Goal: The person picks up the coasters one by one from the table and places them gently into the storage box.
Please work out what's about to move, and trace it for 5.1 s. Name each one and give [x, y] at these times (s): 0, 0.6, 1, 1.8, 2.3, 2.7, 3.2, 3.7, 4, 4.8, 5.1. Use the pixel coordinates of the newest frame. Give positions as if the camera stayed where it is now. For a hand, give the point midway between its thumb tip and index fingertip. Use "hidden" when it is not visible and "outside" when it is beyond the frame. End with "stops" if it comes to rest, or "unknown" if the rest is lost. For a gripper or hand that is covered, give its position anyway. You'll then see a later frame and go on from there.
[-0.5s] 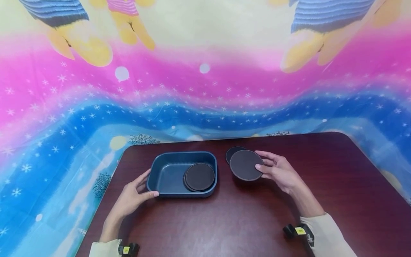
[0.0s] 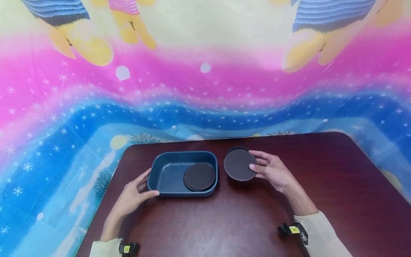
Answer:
round dark brown coaster: [241, 165] [235, 165] [230, 164] [222, 163] [218, 164] [214, 167] [209, 169] [205, 169] [203, 170] [199, 170] [199, 170]
right hand: [252, 159] [246, 158] [242, 158] [233, 157] [229, 157] [224, 159] [218, 161] [214, 161] [211, 161] [207, 161] [206, 161]

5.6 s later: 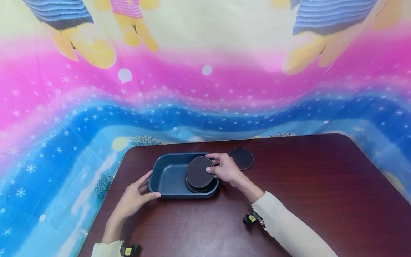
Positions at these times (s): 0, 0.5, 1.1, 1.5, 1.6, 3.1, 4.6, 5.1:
round dark brown coaster: [241, 158] [241, 158] [241, 158] [241, 158] [241, 158] [240, 160] [254, 165] [254, 165]
right hand: [207, 163] [207, 161] [227, 151] [239, 149] [241, 149] [243, 156] [264, 158] [267, 159]

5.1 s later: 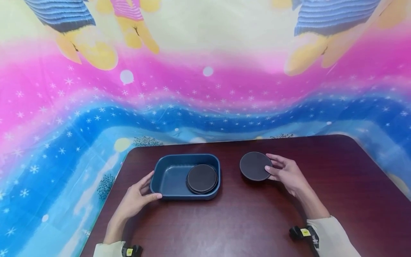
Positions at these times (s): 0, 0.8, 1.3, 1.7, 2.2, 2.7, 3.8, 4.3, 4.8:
round dark brown coaster: [256, 166] [253, 169] [248, 168] [245, 168] [240, 168] [234, 168] [225, 168] [221, 168] [218, 168]
right hand: [269, 160] [266, 163] [261, 162] [257, 162] [253, 162] [247, 162] [238, 162] [234, 161] [230, 161]

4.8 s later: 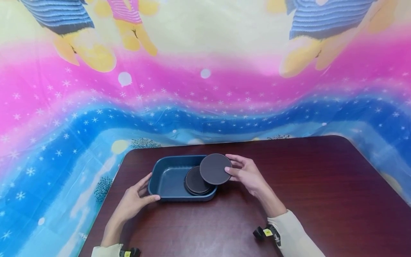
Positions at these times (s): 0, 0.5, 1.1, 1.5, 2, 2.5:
round dark brown coaster: [216, 169] [211, 170] [206, 172] [204, 172] [202, 172] hidden
right hand: [228, 162] [222, 162] [215, 164] [213, 164] [211, 164] unknown

